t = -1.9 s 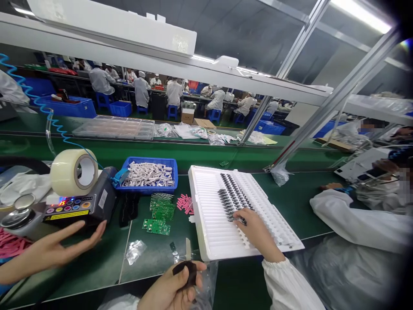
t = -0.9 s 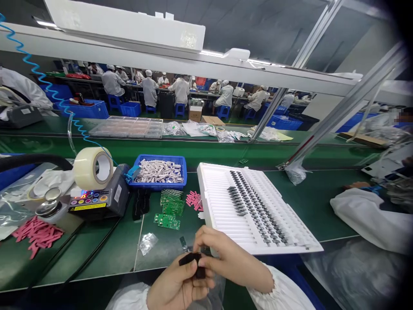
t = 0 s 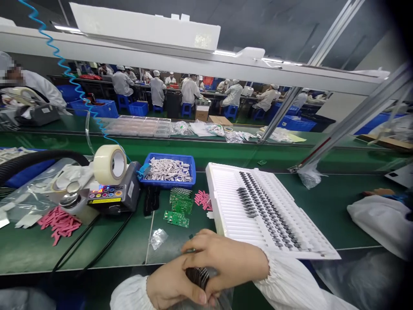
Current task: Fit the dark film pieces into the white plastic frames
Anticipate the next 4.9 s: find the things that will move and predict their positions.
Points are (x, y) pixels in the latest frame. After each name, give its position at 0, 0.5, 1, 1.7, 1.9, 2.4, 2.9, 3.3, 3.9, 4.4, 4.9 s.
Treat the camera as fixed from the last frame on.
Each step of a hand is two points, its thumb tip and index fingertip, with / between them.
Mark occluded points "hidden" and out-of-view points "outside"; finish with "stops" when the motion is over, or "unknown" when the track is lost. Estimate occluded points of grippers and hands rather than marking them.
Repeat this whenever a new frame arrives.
stack of dark film pieces: (198, 277) (158, 213) (153, 209) (155, 220) stops
stack of dark film pieces: hidden hidden hidden hidden hidden hidden (209, 269) (216, 260) (203, 259) (202, 263) (209, 264)
left hand: (213, 301)/(219, 275) (155, 239)/(163, 236) (148, 222)/(151, 221) (167, 231)/(167, 228) (173, 234)/(174, 231) (229, 253)/(235, 271) (214, 240)/(222, 270) (214, 233)/(230, 256) (197, 232)/(208, 255) (206, 235)/(209, 255) (205, 233)/(214, 265)
right hand: (203, 297)/(180, 272) (156, 225)/(156, 211) (155, 220)/(149, 201) (258, 216)/(254, 213) (259, 216)/(254, 217) (220, 276)/(221, 272) (256, 211)/(255, 213) (222, 256)/(224, 252) (256, 210)/(252, 208) (250, 206)/(249, 209) (215, 249)/(211, 234)

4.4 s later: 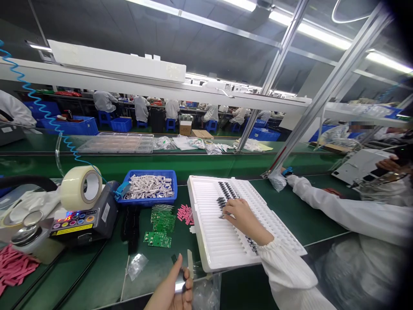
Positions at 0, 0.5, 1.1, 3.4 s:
stack of dark film pieces: (180, 282) (187, 282) (184, 279) (184, 291)
left hand: (184, 250)/(187, 272) (183, 248)/(192, 282) (189, 254)/(197, 272) (184, 292)/(196, 291)
right hand: (225, 215)/(225, 217) (193, 264)/(190, 249) (227, 210)/(228, 214) (227, 209)/(225, 210)

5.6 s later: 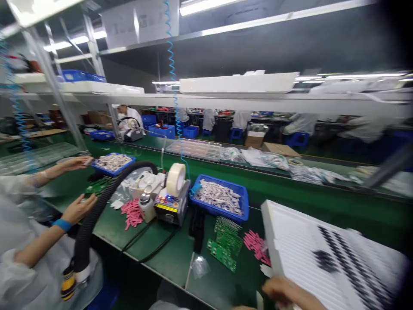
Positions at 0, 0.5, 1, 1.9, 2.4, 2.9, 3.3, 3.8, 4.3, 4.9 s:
stack of dark film pieces: hidden hidden outside outside (258, 309) outside outside (256, 305) (235, 306) (207, 248)

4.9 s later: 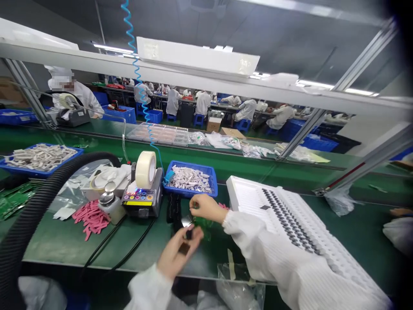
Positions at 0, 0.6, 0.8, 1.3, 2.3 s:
stack of dark film pieces: (187, 231) (182, 216) stops
left hand: (188, 227)/(194, 225) (175, 208)/(178, 205) (170, 215)/(169, 216) (160, 222)/(167, 215) (169, 238)/(173, 236)
right hand: (189, 211)/(191, 211) (191, 199)/(193, 200) (198, 199)/(199, 201) (269, 185)/(266, 186) (270, 202)/(266, 204)

